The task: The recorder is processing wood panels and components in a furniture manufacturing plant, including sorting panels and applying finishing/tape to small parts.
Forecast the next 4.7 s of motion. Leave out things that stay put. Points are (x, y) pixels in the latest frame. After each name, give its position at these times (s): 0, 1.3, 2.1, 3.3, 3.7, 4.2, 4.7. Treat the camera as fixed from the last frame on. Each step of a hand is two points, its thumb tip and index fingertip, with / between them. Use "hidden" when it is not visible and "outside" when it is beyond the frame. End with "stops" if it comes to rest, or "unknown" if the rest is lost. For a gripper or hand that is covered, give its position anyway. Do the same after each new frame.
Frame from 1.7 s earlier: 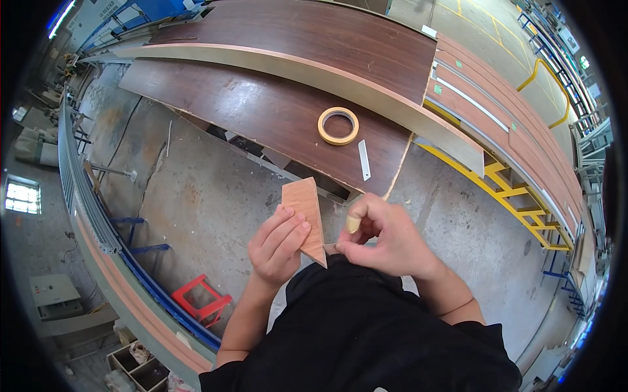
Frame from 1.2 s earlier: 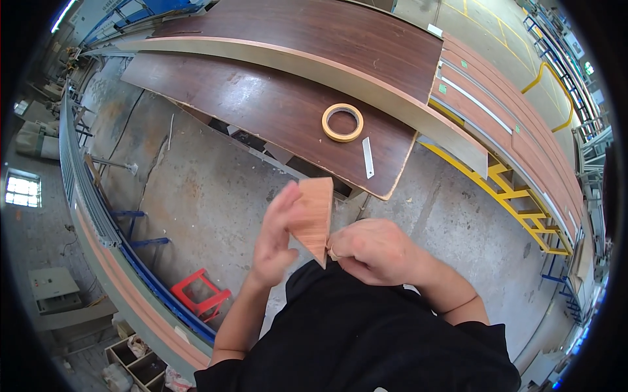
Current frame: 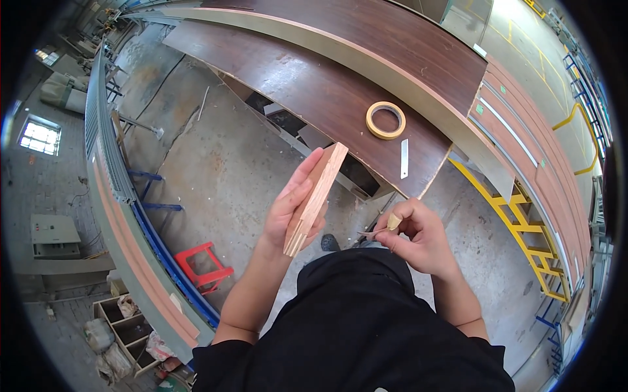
small angled plywood piece: (315, 199) (350, 214) (355, 224) (351, 236) (348, 232) (350, 230) (346, 239)
left hand: (303, 180)/(317, 151) (349, 232)/(338, 165) (351, 258)/(339, 181) (359, 237)/(354, 218) (352, 234)/(349, 220) (351, 234)/(354, 226) (350, 246)/(351, 248)
right hand: (380, 237)/(392, 226) (380, 214)/(398, 208) (392, 243)/(406, 250) (398, 245)/(412, 223) (390, 249)/(400, 229) (388, 252)/(407, 245) (385, 261)/(400, 251)

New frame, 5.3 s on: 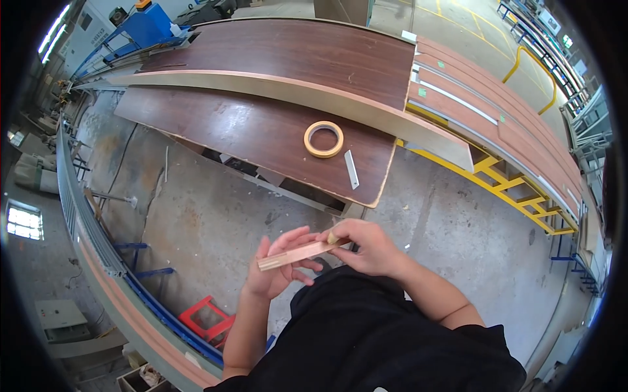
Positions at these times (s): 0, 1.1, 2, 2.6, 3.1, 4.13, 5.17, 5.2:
small angled plywood piece: (297, 254) (361, 188) (374, 184) (382, 173) (383, 169) (373, 193) (377, 188) (377, 189)
silver utility knife blade: (351, 170) (375, 195) (395, 167) (424, 198) (415, 190) (394, 181) (401, 172) (402, 173)
left hand: (267, 239)/(305, 226) (349, 193)/(349, 180) (361, 177)/(358, 171) (380, 171)/(373, 159) (381, 166)/(367, 151) (364, 184)/(365, 183) (375, 201)/(373, 184) (375, 200)/(372, 185)
right hand: (333, 249)/(335, 237) (376, 206)/(378, 180) (403, 192)/(398, 177) (411, 202)/(416, 189) (413, 209)/(413, 192) (400, 213)/(402, 208) (403, 210)/(398, 189) (403, 210)/(398, 187)

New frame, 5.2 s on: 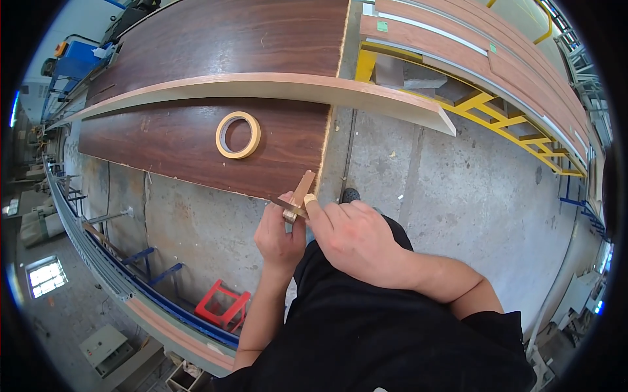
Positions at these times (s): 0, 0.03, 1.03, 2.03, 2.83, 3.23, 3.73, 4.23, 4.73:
silver utility knife blade: (289, 207) (291, 207) (297, 209) (294, 210) (294, 200) (295, 193) (302, 184) (296, 182) (302, 193)
left hand: (300, 209)/(289, 194) (300, 209)/(288, 194) (307, 212)/(294, 198) (298, 217)/(291, 202) (299, 215)/(292, 203) (301, 211)/(293, 199) (299, 195)/(289, 188) (303, 199)/(294, 190) (287, 210)/(281, 186)
right hand: (327, 229)/(315, 204) (328, 229)/(314, 201) (332, 237)/(325, 218) (329, 240)/(322, 222) (328, 229)/(321, 212) (329, 220)/(323, 204) (322, 199)/(316, 186) (324, 205)/(324, 199) (335, 216)/(330, 201)

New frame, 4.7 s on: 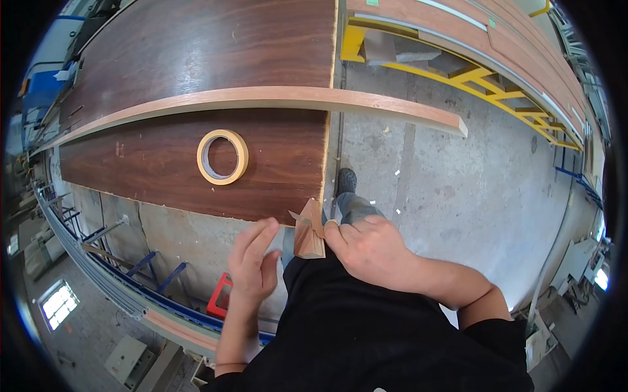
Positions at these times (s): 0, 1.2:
left hand: (292, 245)/(282, 225) (282, 226)/(287, 220)

